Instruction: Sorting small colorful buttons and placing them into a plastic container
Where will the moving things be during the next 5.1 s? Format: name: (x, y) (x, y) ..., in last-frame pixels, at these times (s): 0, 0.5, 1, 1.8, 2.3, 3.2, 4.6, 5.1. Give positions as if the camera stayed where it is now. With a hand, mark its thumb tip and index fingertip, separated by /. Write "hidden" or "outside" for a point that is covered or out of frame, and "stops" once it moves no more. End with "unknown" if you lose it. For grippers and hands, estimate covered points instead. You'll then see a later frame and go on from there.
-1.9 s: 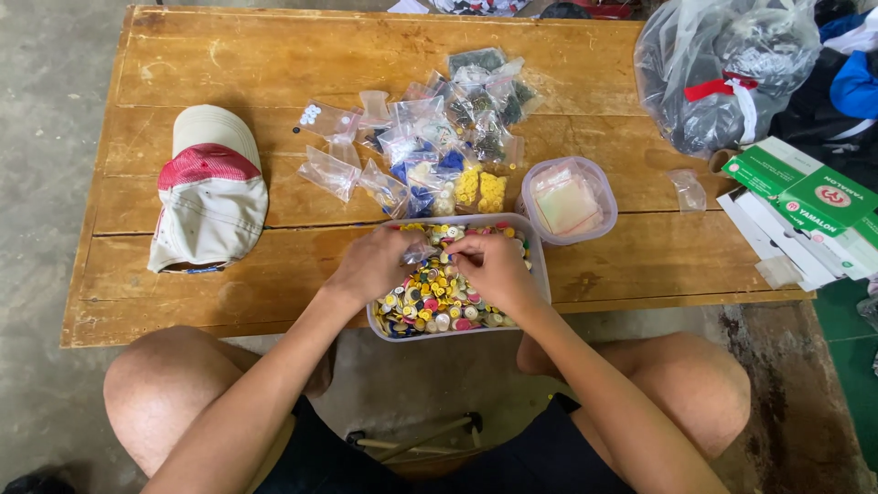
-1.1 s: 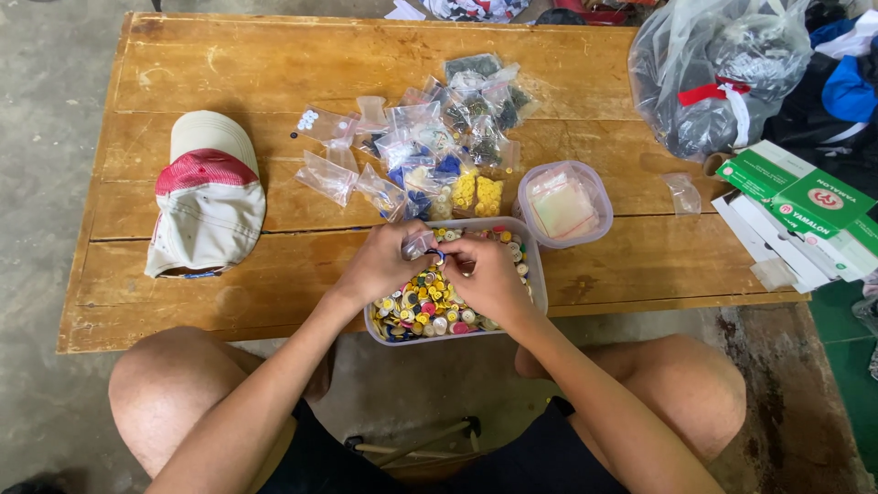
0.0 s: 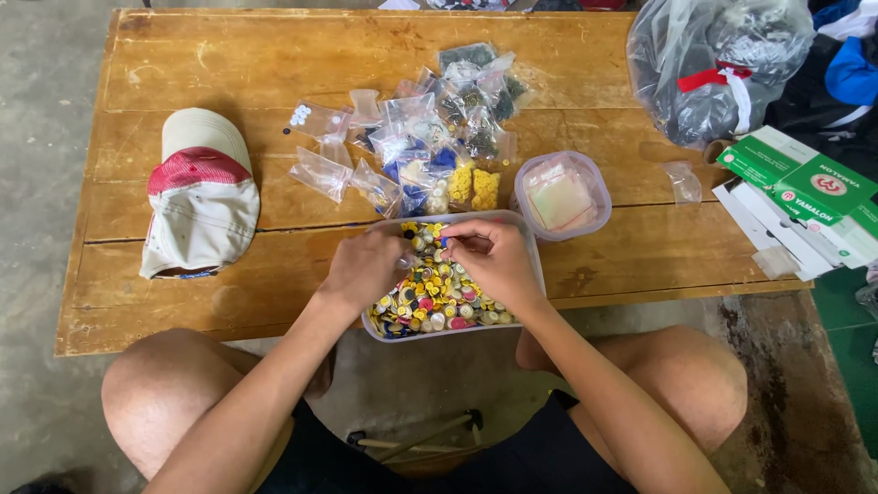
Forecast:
small clear zip bag with blue buttons: (409, 261) (411, 267) (411, 242) (394, 231) (398, 236) (406, 245) (414, 248) (419, 256)
few small blue buttons: (443, 242) (441, 248) (431, 245) (430, 235) (433, 234) (438, 235) (441, 237) (426, 255)
left hand: (402, 271)/(406, 262) (398, 271)/(407, 272) (428, 252)/(433, 253) (422, 238)/(429, 238) (429, 240)/(438, 239) (429, 249)/(432, 243) (442, 261)/(447, 238) (447, 277)/(448, 230)
right hand: (450, 247)/(443, 233) (448, 253)/(440, 238) (445, 257)/(432, 242) (440, 253)/(435, 241) (440, 249)/(441, 236) (447, 239)/(438, 223) (450, 238)/(438, 230) (444, 261)/(433, 251)

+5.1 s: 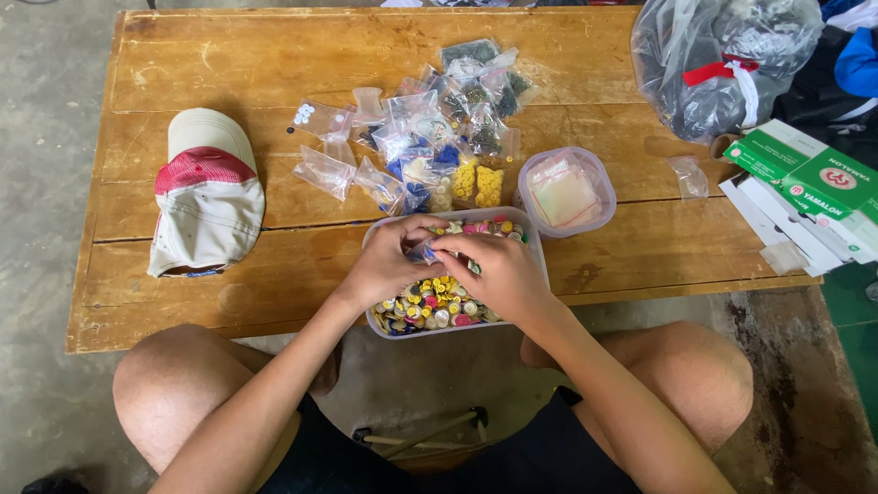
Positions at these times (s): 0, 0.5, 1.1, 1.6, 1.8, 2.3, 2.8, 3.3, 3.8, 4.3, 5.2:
small clear zip bag with blue buttons: (423, 252) (424, 244) (439, 233) (455, 222) (457, 226) (436, 256) (402, 229) (420, 242) (409, 226) (410, 228) (414, 251)
left hand: (451, 273)/(452, 227) (451, 264)/(451, 222) (444, 258)/(444, 243) (437, 251)/(437, 226) (418, 230)/(427, 218) (438, 279)/(463, 210) (412, 239)/(407, 248) (425, 243)/(437, 244) (423, 218)/(438, 222) (425, 223)/(435, 230) (416, 259)/(419, 250)
right hand: (448, 257)/(436, 247) (445, 246)/(429, 239) (476, 223)/(466, 214) (492, 213)/(483, 203) (489, 218)/(480, 211) (453, 259)/(446, 262) (491, 260)/(500, 232) (464, 255)/(458, 250) (438, 219)/(449, 228) (458, 242)/(453, 244) (476, 249)/(452, 247)

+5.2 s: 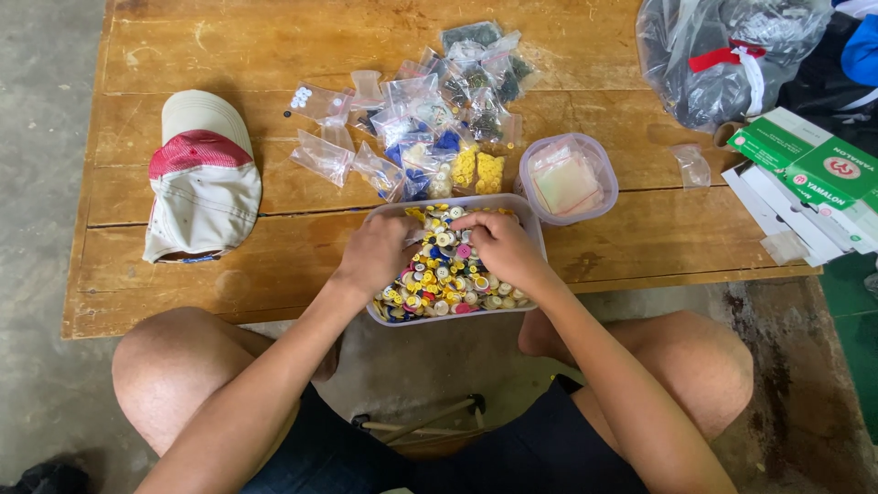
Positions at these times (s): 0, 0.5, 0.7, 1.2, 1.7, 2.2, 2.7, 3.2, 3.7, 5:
small clear zip bag with blue buttons: (414, 237) (417, 235) (428, 241) (422, 248) (419, 233) (421, 223) (438, 238) (406, 240) (403, 234) (416, 239)
handful of blue buttons: (435, 252) (435, 252) (435, 252) (444, 252) (444, 240) (445, 226) (475, 242) hidden hidden hidden
left hand: (416, 246)/(419, 236) (421, 243)/(427, 235) (425, 254)/(432, 247) (422, 258)/(430, 249) (432, 242)/(437, 232) (436, 227)/(445, 215) (464, 250)/(472, 232) (400, 252)/(410, 240) (406, 240)/(412, 231) (411, 246)/(423, 236)
right hand: (477, 236)/(452, 234) (456, 260)/(459, 249) (459, 260)/(458, 248) (456, 256)/(451, 248) (450, 241)/(445, 235) (450, 225)/(438, 225) (469, 210)/(463, 222) (448, 261)/(447, 252) (443, 263)/(446, 254) (477, 204)/(477, 226)

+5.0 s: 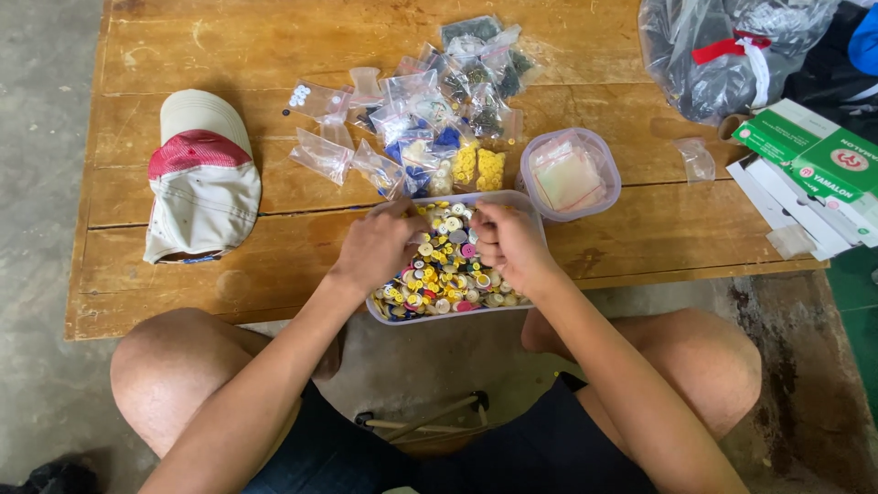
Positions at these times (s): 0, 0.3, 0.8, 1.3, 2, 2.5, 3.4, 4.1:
right hand: (477, 202)/(477, 223) (441, 244)/(443, 249) (466, 237)/(467, 236) (456, 249)/(451, 254) (451, 259)/(448, 250) (446, 246)/(450, 243) (471, 211)/(462, 219) (464, 219)/(447, 230)

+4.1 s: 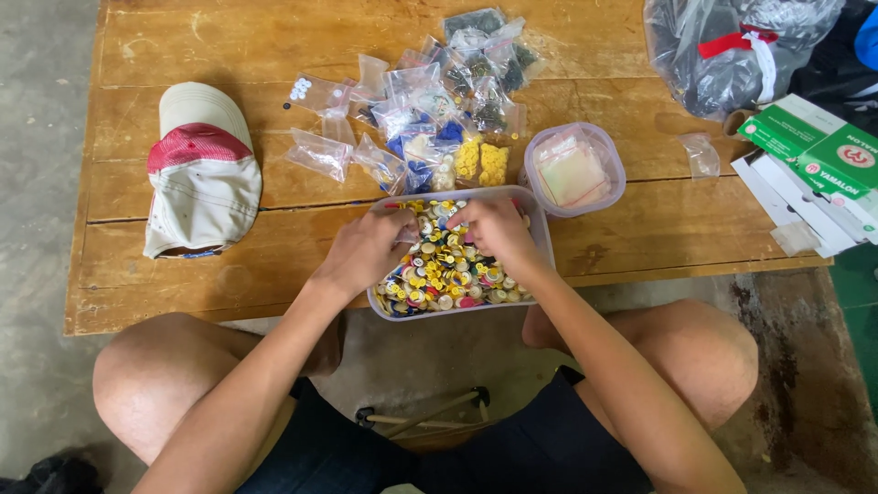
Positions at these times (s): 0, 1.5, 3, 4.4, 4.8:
small clear zip bag with blue buttons: (407, 235) (438, 239) (419, 255) stops
left hand: (402, 245)/(411, 232) (450, 239)/(465, 235) (419, 264)/(426, 256) stops
right hand: (467, 215)/(450, 226) (453, 215)/(441, 230) (472, 276)/(471, 270) (460, 263)/(456, 248) (464, 245)/(460, 244)

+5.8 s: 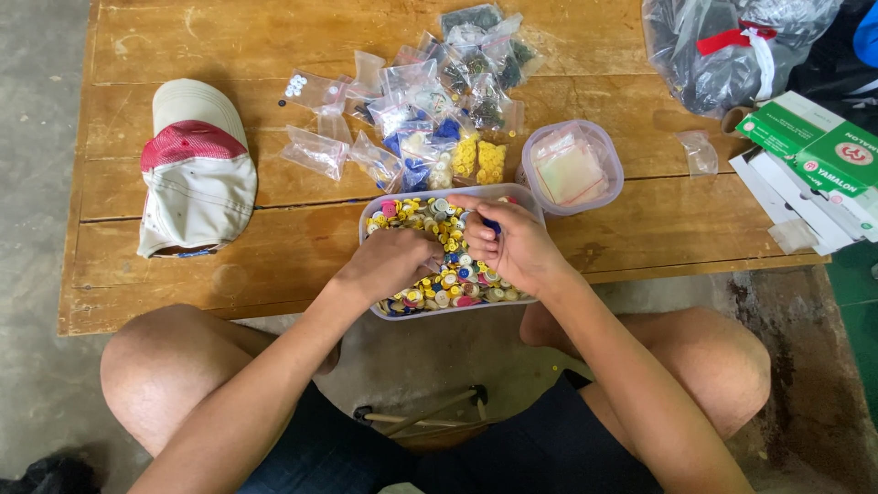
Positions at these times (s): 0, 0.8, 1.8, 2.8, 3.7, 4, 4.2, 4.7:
small clear zip bag with blue buttons: (431, 265) (424, 239) (406, 217) (430, 239) (433, 240) (436, 247) (434, 245) (437, 252)
handful of blue buttons: (491, 226) hidden (500, 247) (462, 241) stops
left hand: (425, 270)/(435, 264) (431, 248)/(439, 239) (442, 217)/(450, 208) (446, 243)/(453, 230) (444, 223)/(451, 227) (453, 240)/(463, 236) (445, 229)/(458, 231) (447, 242)/(458, 244)
right hand: (479, 209)/(450, 202) (460, 263)/(453, 256) (481, 227)/(481, 229) (464, 206)/(443, 213) (462, 204)/(446, 218) (460, 203)/(454, 217) (459, 202)/(452, 213) (464, 202)/(450, 210)

